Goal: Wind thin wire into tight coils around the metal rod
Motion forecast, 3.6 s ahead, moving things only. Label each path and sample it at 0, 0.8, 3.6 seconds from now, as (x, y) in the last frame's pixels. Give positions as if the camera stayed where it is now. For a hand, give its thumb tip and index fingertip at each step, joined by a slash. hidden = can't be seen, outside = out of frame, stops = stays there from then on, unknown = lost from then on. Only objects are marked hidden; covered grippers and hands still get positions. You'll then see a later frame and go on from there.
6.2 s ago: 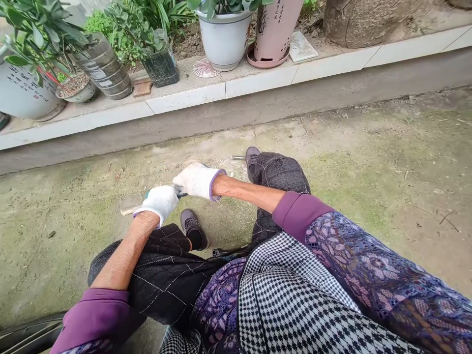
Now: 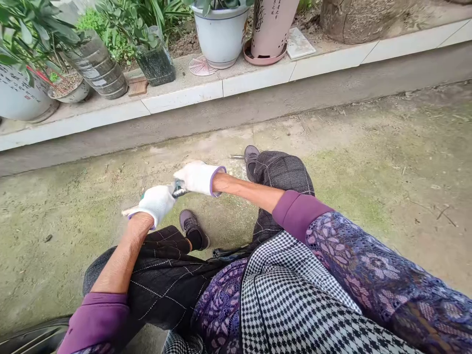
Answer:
long rod with silver wire coil: (153, 202) (154, 205) (155, 188)
left hand: (174, 195)/(172, 196) (173, 198)/(172, 200) (171, 187)/(170, 186)

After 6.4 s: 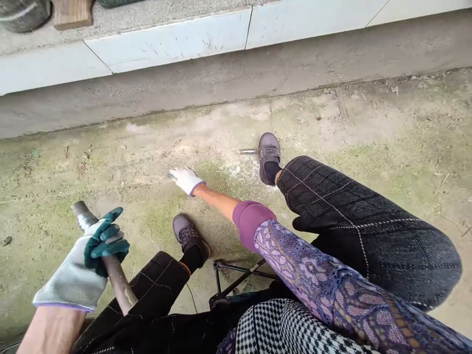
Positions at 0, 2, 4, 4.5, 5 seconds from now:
long rod with silver wire coil: (105, 256) hidden hidden hidden outside

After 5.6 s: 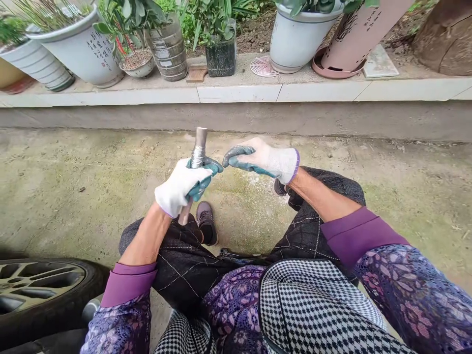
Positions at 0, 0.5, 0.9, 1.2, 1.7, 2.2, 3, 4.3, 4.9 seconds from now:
long rod with silver wire coil: (193, 175) (210, 178) (187, 166) (200, 148) (211, 158) (203, 170) (209, 161) (221, 154) (225, 148)
short stick spool of thin wire: hidden hidden hidden hidden hidden hidden hidden (274, 179) (263, 180)
left hand: (219, 170)/(219, 171) (221, 177)/(222, 177) (200, 165)/(202, 164) (212, 150)/(214, 145) (225, 156)/(226, 153) (217, 168)/(218, 168) (229, 160)/(229, 152) (241, 158)/(240, 156) (240, 151)/(239, 149)
right hand: (229, 165)/(226, 168) (236, 153)/(234, 157) (224, 171)/(227, 174) (229, 157)/(228, 163) (240, 145)/(236, 151) (237, 160)/(235, 165) (231, 158)/(229, 161) (247, 142)/(248, 149) (253, 140)/(250, 146)

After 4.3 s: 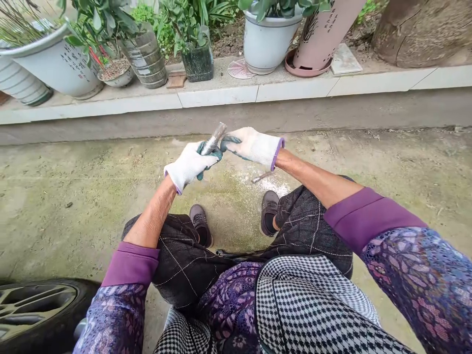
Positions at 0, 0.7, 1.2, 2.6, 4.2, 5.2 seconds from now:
long rod with silver wire coil: (201, 157) (205, 151) (211, 163) (208, 121) (246, 127) (248, 131)
short stick spool of thin wire: (261, 177) (255, 178) hidden (239, 179) (237, 194) (241, 191)
left hand: (220, 160)/(220, 158) (220, 153)/(220, 151) (221, 165)/(222, 164) (201, 107)/(211, 114) (225, 151)/(229, 150) (229, 152)/(232, 153)
right hand: (226, 144)/(227, 151) (232, 142)/(230, 147) (235, 145)/(234, 149) (215, 141)/(221, 141) (243, 135)/(242, 132) (241, 139)/(244, 140)

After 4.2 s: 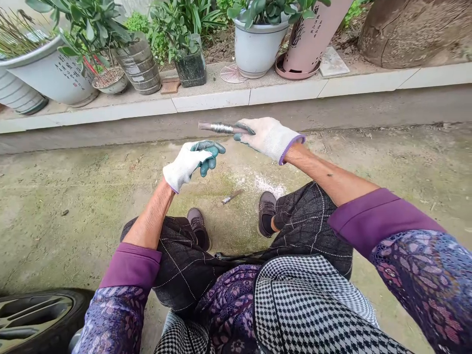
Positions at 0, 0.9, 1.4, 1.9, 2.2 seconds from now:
long rod with silver wire coil: (240, 130) (242, 134) (237, 155) (243, 144) (232, 133)
short stick spool of thin wire: (232, 197) (236, 194) (225, 193) (227, 196) (235, 185)
left hand: (219, 154)/(223, 153) (223, 155)/(227, 156) (222, 161)/(222, 163) (223, 161)/(227, 159) (221, 150)/(222, 151)
right hand: (237, 138)/(236, 135) (235, 142)/(238, 143) (234, 163)/(233, 164) (240, 152)/(242, 150) (229, 142)/(231, 145)

